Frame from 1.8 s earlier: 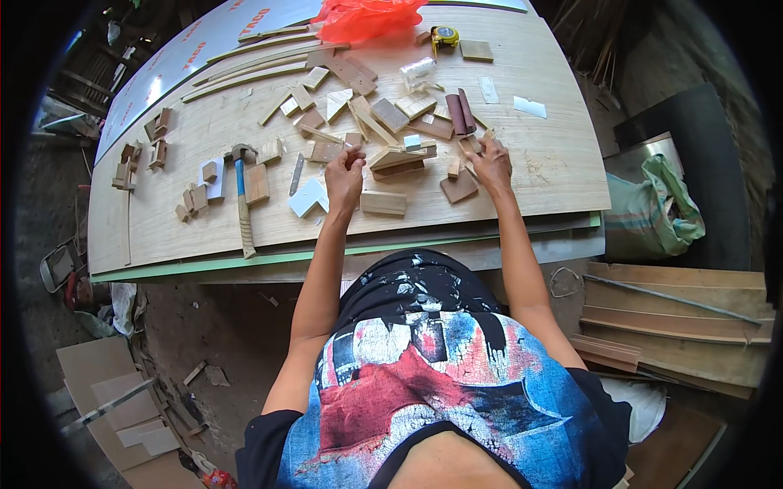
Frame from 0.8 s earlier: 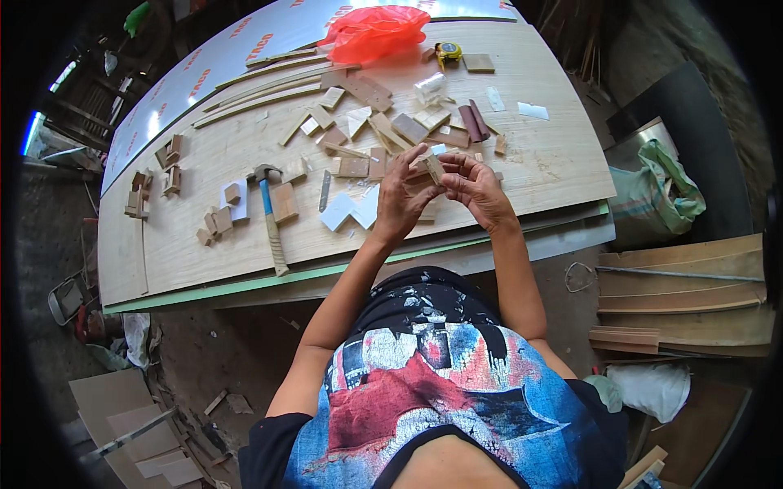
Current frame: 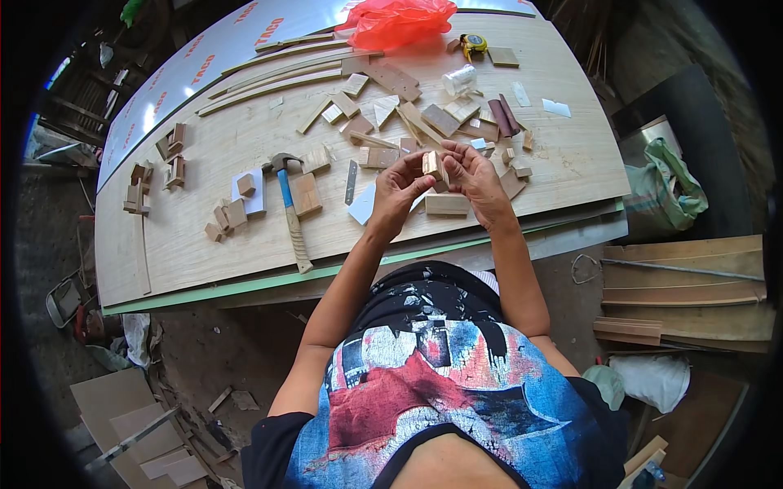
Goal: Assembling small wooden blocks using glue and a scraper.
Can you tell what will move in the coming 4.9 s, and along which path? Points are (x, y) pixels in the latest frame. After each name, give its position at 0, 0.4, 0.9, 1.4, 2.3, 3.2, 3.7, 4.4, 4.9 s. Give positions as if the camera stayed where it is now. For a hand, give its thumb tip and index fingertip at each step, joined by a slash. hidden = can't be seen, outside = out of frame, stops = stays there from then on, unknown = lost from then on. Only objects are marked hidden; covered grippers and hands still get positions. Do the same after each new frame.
small glued wooden block: (434, 167) (428, 158) (416, 172) (349, 202) (346, 208) (349, 204) (349, 203) (364, 177) (464, 167)
metal scraper blade: (351, 182) (351, 182) (351, 182) (351, 182) (355, 183) (354, 181) (344, 177) (393, 148) (485, 164)
left hand: (433, 180)/(429, 153) (425, 165)/(415, 137) (412, 168)/(413, 143) (341, 203)/(340, 189) (341, 201)/(343, 198) (345, 197)/(349, 192) (346, 199)/(348, 194) (351, 184)/(356, 161) (452, 171)/(455, 147)
right hand: (443, 160)/(442, 147) (440, 162)/(436, 142) (428, 160)/(422, 148) (366, 182)/(372, 180) (358, 179)/(363, 167) (351, 181)/(359, 166) (355, 177)/(356, 167) (386, 150)/(389, 144) (488, 174)/(486, 158)

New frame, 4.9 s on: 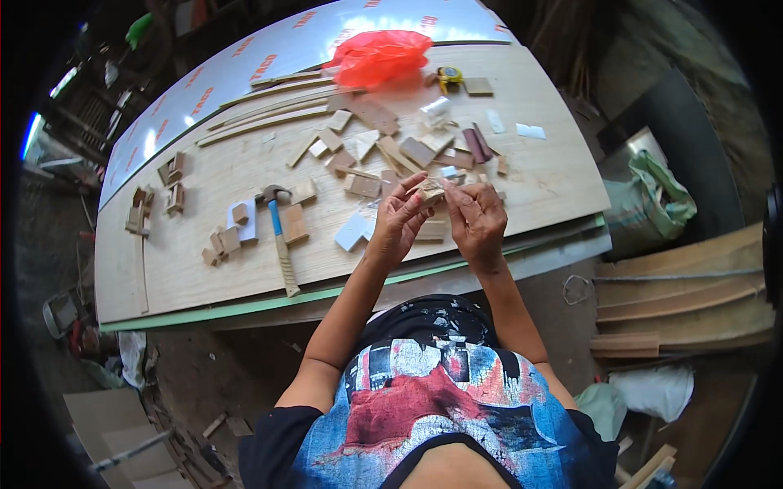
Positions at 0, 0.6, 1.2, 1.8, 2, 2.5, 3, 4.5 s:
small glued wooden block: (432, 193) (521, 224) (529, 244) (513, 204) (490, 194) (473, 175) (473, 181) (465, 180)
metal scraper blade: (445, 188) (536, 241) (544, 265) (527, 223) (519, 213) (498, 192) (496, 198) (491, 202)
left hand: (419, 197)/(424, 175) (514, 228)/(514, 197) (523, 249)/(522, 217) (505, 206)/(502, 176) (494, 201)/(479, 162) (482, 193)/(455, 142) (485, 200)/(450, 143) (476, 201)/(442, 142)
right hand: (452, 198)/(448, 183) (535, 254)/(538, 239) (541, 276)/(546, 262) (522, 234)/(527, 217) unknown

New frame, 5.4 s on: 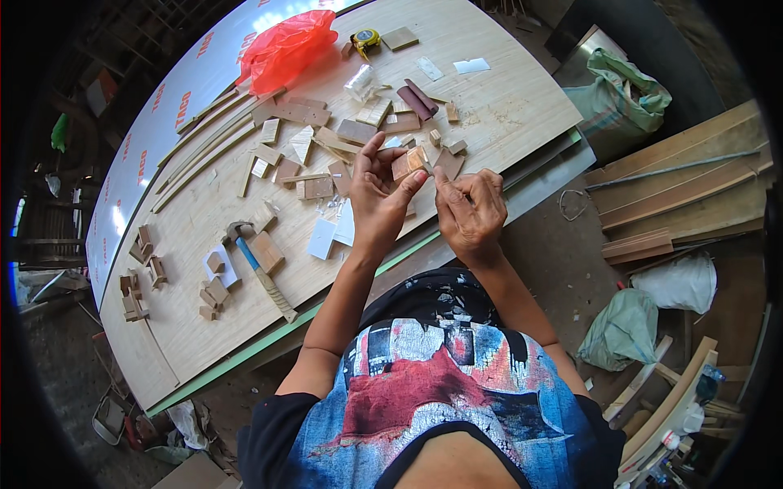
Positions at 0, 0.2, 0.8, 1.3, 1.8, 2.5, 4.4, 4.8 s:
small glued wooden block: (410, 164) (409, 160) (412, 161) (418, 164) (420, 165) (419, 164) (438, 168) (470, 172)
metal scraper blade: (436, 174) (437, 172) (437, 168) (439, 168) (442, 174) (440, 173) (455, 160) (493, 168)
left hand: (427, 176)/(385, 135) (428, 173)/(382, 132) (425, 173)/(384, 133) (433, 172)/(392, 139) (431, 172)/(395, 142) (428, 173)/(395, 140) (435, 167)/(417, 139) (474, 179)/(459, 147)
right hand: (444, 185)/(437, 171) (443, 183)/(439, 170) (443, 181)/(442, 167) (446, 181)/(443, 166) (446, 184)/(447, 168) (450, 186)/(448, 174) (468, 175)/(469, 166) (505, 181)/(507, 177)

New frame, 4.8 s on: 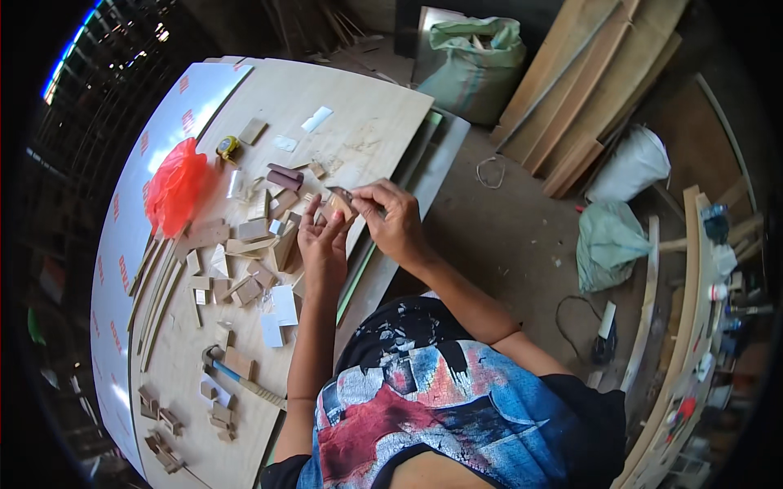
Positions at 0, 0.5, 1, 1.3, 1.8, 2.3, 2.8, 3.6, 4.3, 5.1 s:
small glued wooden block: (338, 209) (437, 177) (388, 188) (365, 193) (354, 197) (352, 200) (343, 198) (331, 199) (348, 229) (346, 241)
metal scraper blade: (344, 196) (453, 164) (410, 168) (378, 178) (373, 178) (368, 181) (363, 189) (348, 203) (366, 215) (355, 237)
left hand: (339, 214)/(321, 194) (436, 179)/(422, 152) (394, 197)/(380, 172) (369, 198)/(360, 182) (357, 203)/(345, 187) (349, 207)/(346, 191) (355, 210)/(332, 186) (342, 208)/(319, 194) (356, 236)/(340, 220) (348, 248)/(337, 234)
right hand: (361, 199)/(360, 195) (468, 175)/(470, 172) (423, 180)/(426, 175) (394, 185)/(399, 181) (383, 184)/(388, 186) (377, 191)/(379, 185) (375, 200)/(375, 192) (364, 216)/(351, 202) (374, 221)/(376, 215) (362, 243)/(363, 239)

